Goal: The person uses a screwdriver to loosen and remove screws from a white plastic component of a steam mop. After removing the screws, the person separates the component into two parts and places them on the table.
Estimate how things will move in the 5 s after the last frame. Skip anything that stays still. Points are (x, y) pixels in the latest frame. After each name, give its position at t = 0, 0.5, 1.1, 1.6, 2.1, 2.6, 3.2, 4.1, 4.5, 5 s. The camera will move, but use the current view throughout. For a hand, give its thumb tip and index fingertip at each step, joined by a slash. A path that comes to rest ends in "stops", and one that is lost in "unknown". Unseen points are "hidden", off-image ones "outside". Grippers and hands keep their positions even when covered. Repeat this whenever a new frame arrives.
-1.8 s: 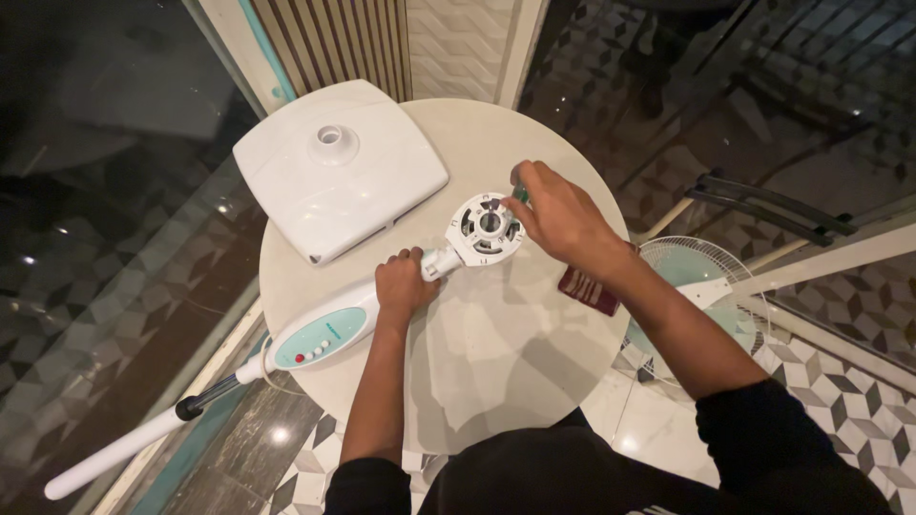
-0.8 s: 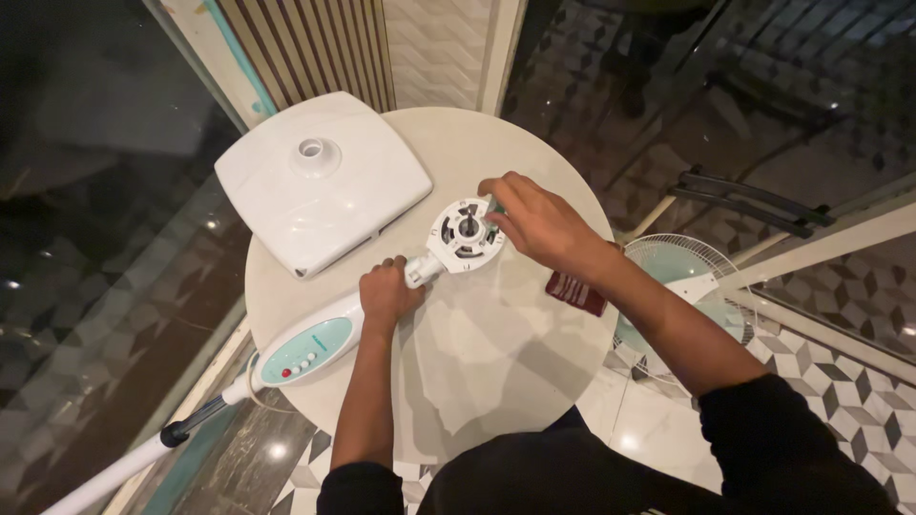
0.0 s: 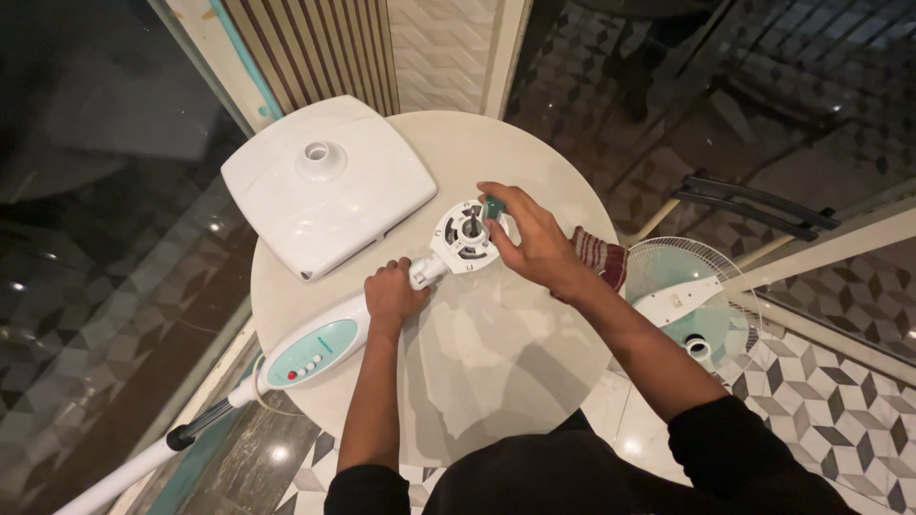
left hand: (427, 291)/(407, 271) (426, 291)/(409, 268) (426, 292)/(408, 270) (445, 288)/(425, 240) stops

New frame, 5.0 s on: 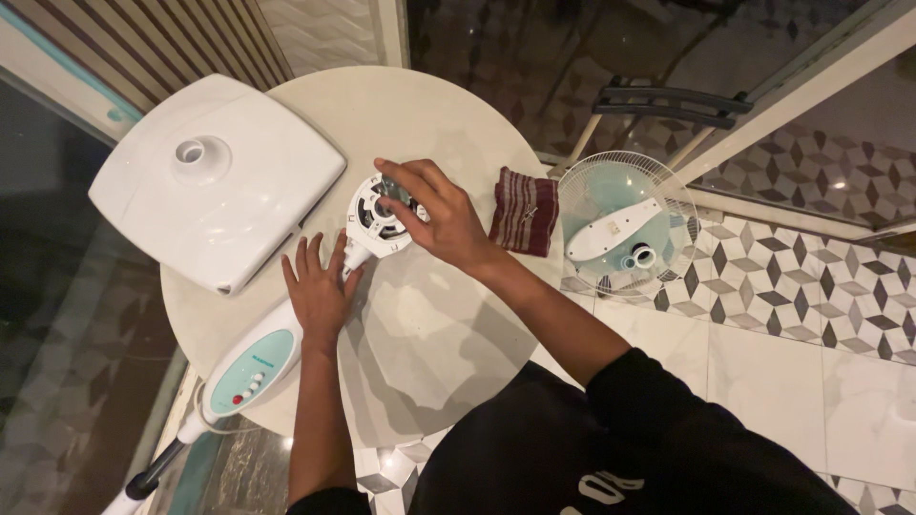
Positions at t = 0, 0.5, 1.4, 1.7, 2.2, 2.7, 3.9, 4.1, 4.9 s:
green-handled screwdriver: (395, 192) (373, 195) (377, 209) (374, 213) (381, 209) (377, 197) (386, 204) (384, 207) (375, 200)
right hand: (386, 204)/(379, 163) (372, 205)/(355, 168) (381, 224)/(362, 189) (378, 229)/(359, 193) (380, 222)/(364, 186) (378, 212)/(366, 164) (392, 211)/(395, 172) (377, 214)/(376, 175) (369, 216)/(370, 175)

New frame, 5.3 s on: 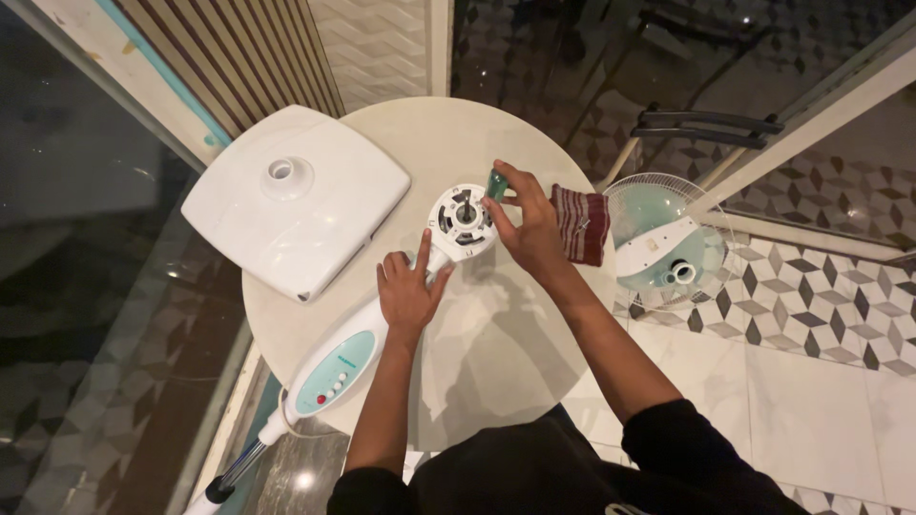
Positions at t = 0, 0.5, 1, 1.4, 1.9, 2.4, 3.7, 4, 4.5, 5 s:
right hand: (486, 201)/(496, 162) (480, 200)/(487, 166) (487, 202)/(487, 172) (477, 213)/(484, 177) (487, 204)/(489, 166) (485, 206)/(489, 171) (494, 206)/(500, 171) (494, 210)/(497, 177) (485, 213)/(504, 174) (489, 211)/(491, 178)

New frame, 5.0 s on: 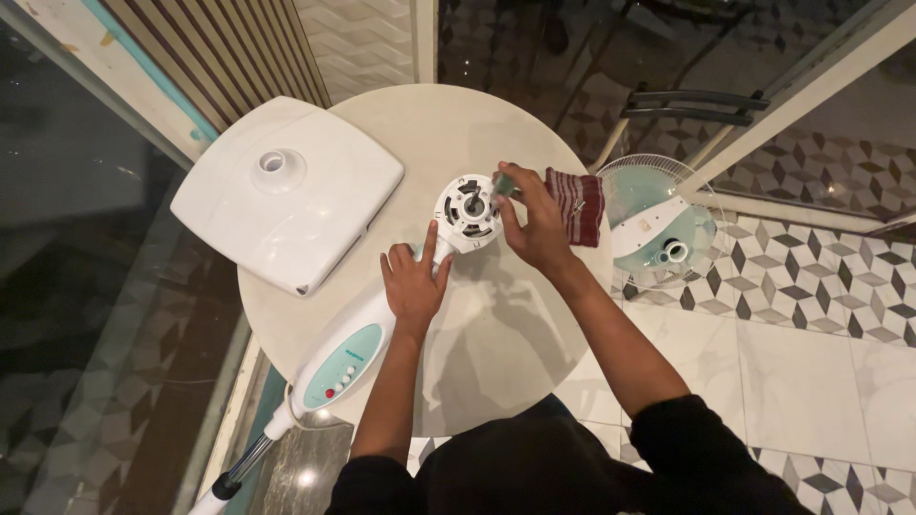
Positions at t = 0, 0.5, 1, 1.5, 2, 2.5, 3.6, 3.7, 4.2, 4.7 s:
green-handled screwdriver: (502, 187) (502, 194) (500, 192) (535, 149) (519, 154) (510, 155) (506, 149) (509, 154) (502, 161) (496, 161)
right hand: (498, 199)/(501, 165) (490, 206)/(505, 167) (494, 203)/(494, 173) (531, 157)/(551, 120) (514, 160)/(521, 124) (506, 163)/(506, 129) (502, 159)/(505, 119) (505, 162)/(509, 123) (497, 168)/(497, 135) (489, 167)/(494, 134)

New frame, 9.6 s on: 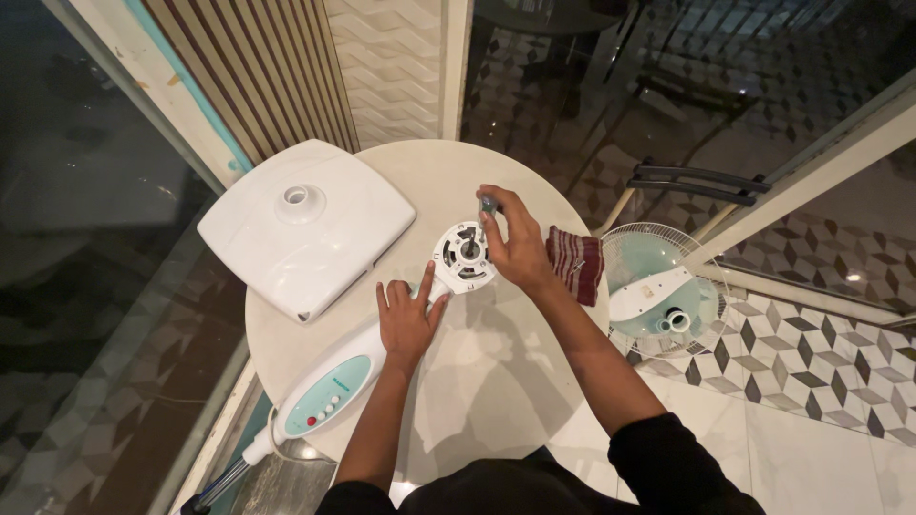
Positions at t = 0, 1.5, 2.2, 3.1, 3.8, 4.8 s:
green-handled screwdriver: (487, 209) (504, 204) (494, 216) (492, 204) (485, 208) (487, 212)
right hand: (484, 214)/(484, 189) (492, 199)/(497, 193) (505, 190)/(495, 195) (477, 196)/(484, 190) (475, 203)/(482, 186) (476, 217)/(487, 190)

